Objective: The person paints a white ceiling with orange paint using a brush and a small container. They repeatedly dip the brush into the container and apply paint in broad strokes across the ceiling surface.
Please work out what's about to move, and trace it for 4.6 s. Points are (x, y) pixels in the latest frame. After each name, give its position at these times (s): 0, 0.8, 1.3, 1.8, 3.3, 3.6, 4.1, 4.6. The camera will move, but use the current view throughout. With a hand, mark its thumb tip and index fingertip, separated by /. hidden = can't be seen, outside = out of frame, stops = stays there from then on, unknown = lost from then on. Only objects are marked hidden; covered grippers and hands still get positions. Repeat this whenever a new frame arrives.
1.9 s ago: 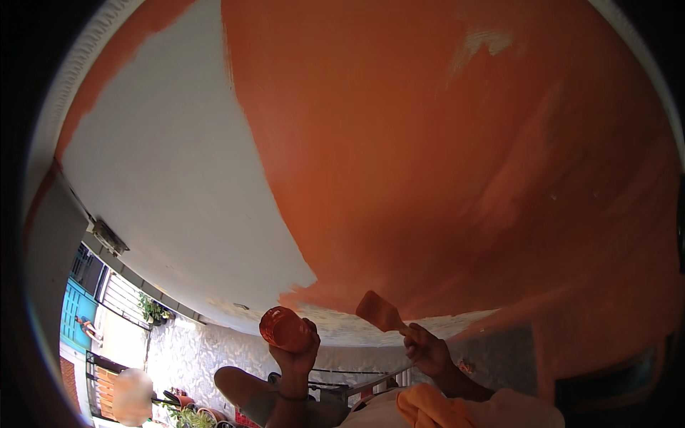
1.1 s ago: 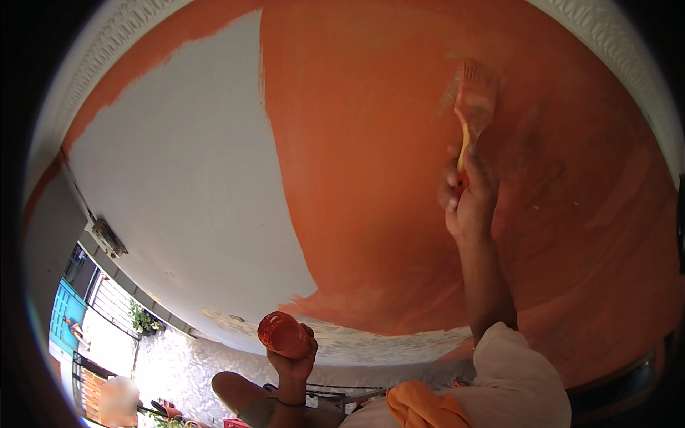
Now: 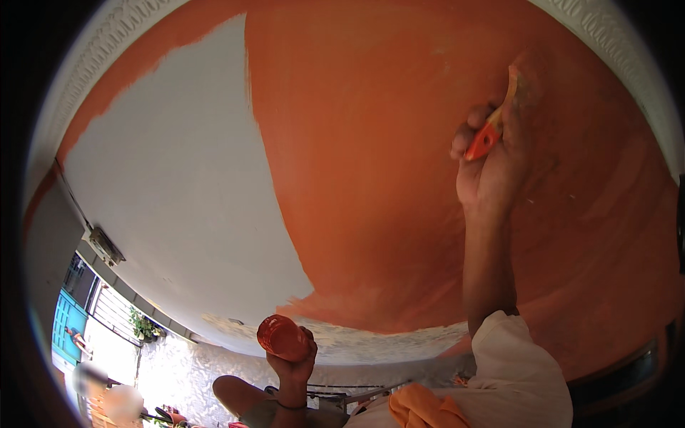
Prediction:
paintbrush with yellow and orange handle: (511, 98) (391, 72) (552, 97) (522, 76) (428, 327) (436, 310) (465, 297) (483, 248)
left hand: (270, 334)/(285, 324) (272, 331)/(287, 320) (278, 332)/(296, 319) (275, 332)/(295, 320) (283, 334)/(303, 327) stops
right hand: (507, 105)/(483, 103) (408, 93)/(415, 93) (569, 112)/(571, 112) (530, 107)/(536, 94) (425, 343)/(428, 328) (426, 336)/(430, 308) (467, 292)/(467, 287) (479, 251)/(488, 242)

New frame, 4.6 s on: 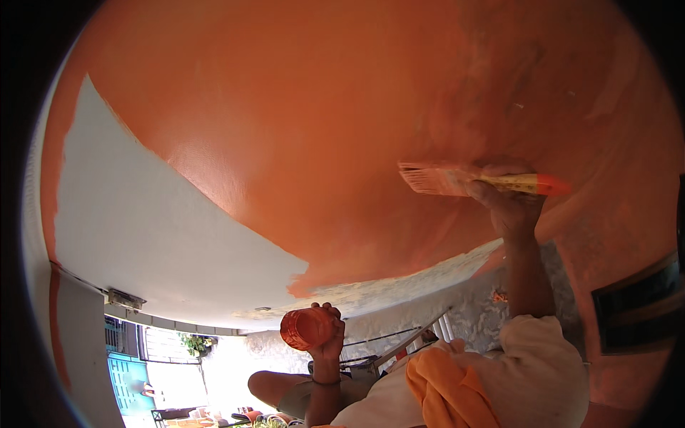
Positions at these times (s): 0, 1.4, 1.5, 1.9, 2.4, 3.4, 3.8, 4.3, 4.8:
paintbrush with yellow and orange handle: (476, 181) (511, 59) (541, 22) (443, 36) (286, 31) (375, 133) (618, 48) outside hidden
left hand: (299, 319)/(313, 305) (298, 322)/(315, 306) (298, 320)/(316, 303) (296, 321)/(316, 304) (296, 317)/(316, 303) (294, 319)/(316, 301) (302, 318)/(315, 305) (309, 306)/(326, 292) (306, 312)/(319, 299)
right hand: (473, 185)/(482, 172) (488, 80)/(490, 68) (495, 45)/(500, 30) (433, 52)/(441, 42) (281, 29)/(276, 19) (385, 101)/(372, 106) (611, 27)/(611, 30) unknown

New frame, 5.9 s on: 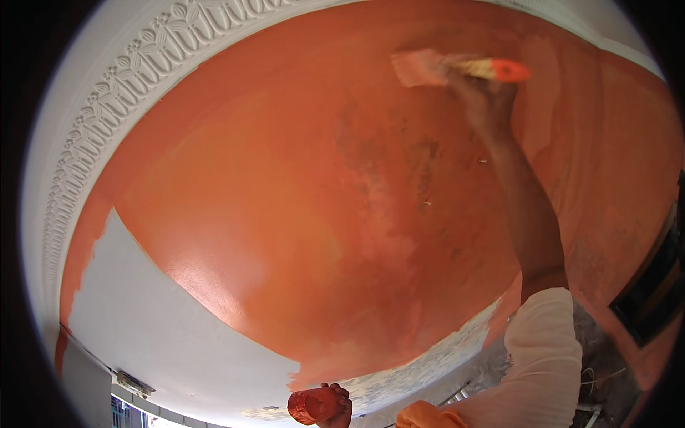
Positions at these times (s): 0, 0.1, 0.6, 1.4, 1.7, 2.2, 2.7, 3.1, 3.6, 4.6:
paintbrush with yellow and orange handle: (458, 67) (534, 43) (490, 46) (483, 51) (489, 14) (502, 17) (455, 54) (386, 264) (344, 349) (341, 335)
small round paint container: (314, 406) (316, 398) (314, 402) (316, 406) (318, 403) (317, 406) (317, 404) (326, 395) (335, 390) (324, 407)
right hand: (445, 68)/(447, 59) (523, 39)/(524, 38) (485, 43)/(488, 39) (468, 52)/(471, 42) (481, 16)/(478, 8) (489, 20)/(490, 11) (444, 68)/(441, 62) (396, 261)/(402, 244) (351, 342)/(347, 331) (346, 330)/(348, 318)

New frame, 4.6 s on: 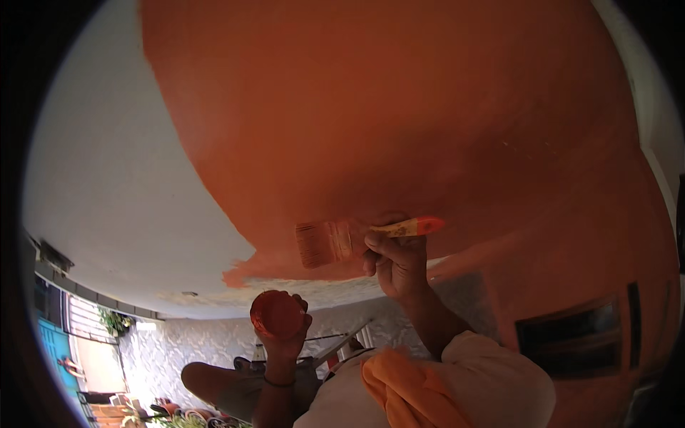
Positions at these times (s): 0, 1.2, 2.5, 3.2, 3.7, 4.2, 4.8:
paintbrush with yellow and orange handle: (364, 236) (518, 207) (566, 222) (584, 198) (565, 215) (574, 239) (450, 242)
small round paint container: (277, 316) (274, 314) (275, 303) (280, 300) (282, 301) (283, 302) (293, 301)
left hand: (257, 306)/(280, 291) (269, 299)/(290, 289) (273, 287)/(298, 277) (280, 282)/(306, 275) (279, 284)/(307, 276) (278, 286)/(301, 280) (283, 287)/(309, 283)
right hand: (376, 233)/(380, 219) (520, 203)/(523, 206) (569, 212)/(566, 211) (582, 192)/(582, 195) (565, 207)/(567, 210) (574, 231)/(577, 232) (461, 240)/(460, 233)

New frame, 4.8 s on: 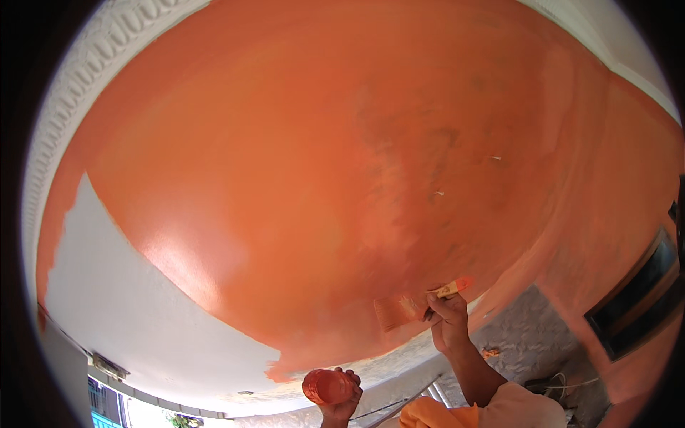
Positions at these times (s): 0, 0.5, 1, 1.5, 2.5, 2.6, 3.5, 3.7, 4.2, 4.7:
paintbrush with yellow and orange handle: (424, 301) (371, 336) (342, 364) (345, 370) (343, 359) (346, 350) (354, 309) (399, 220) (461, 28) (460, 20)
small round paint container: (327, 387) (337, 380) (342, 375) (345, 375) (343, 376) (342, 376) (337, 384) (327, 384) (321, 390) (320, 387)
left hand: (316, 379)/(336, 370) (313, 381)/(328, 367) (312, 375)/(329, 361) (311, 376)/(326, 364) (310, 375)/(325, 363) (310, 376)/(325, 363) (315, 381)/(334, 369) (309, 379)/(326, 368) (343, 375)/(336, 383) (339, 378)/(336, 376)
right hand: (432, 295)/(431, 289) (380, 338)/(382, 322) (349, 370)/(344, 356) (341, 379)/(337, 368) (343, 359)/(343, 348) (349, 352)/(349, 338) (372, 292)/(364, 290) (419, 220)/(419, 212) (470, 25)/(469, 25) (466, 15)/(463, 14)

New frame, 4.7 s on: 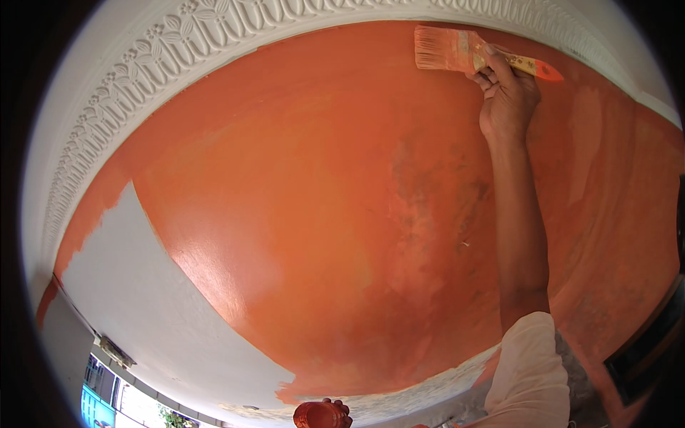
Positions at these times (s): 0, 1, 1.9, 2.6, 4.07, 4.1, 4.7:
paintbrush with yellow and orange handle: (485, 55) (502, 51) (535, 58) (535, 83) (508, 65) (506, 65) (525, 82)
left hand: (338, 411)/(335, 409) (333, 406)/(331, 407) (319, 406)/(327, 404) (343, 402)/(335, 403) (325, 407)/(332, 406) (326, 407)/(332, 406) (316, 405)/(325, 404)
right hand: (490, 48)/(488, 47) (504, 45)/(500, 43) (532, 50)/(531, 51) (535, 80)/(534, 67) (516, 69)/(510, 55) (515, 68)/(509, 54) (522, 81)/(522, 63)

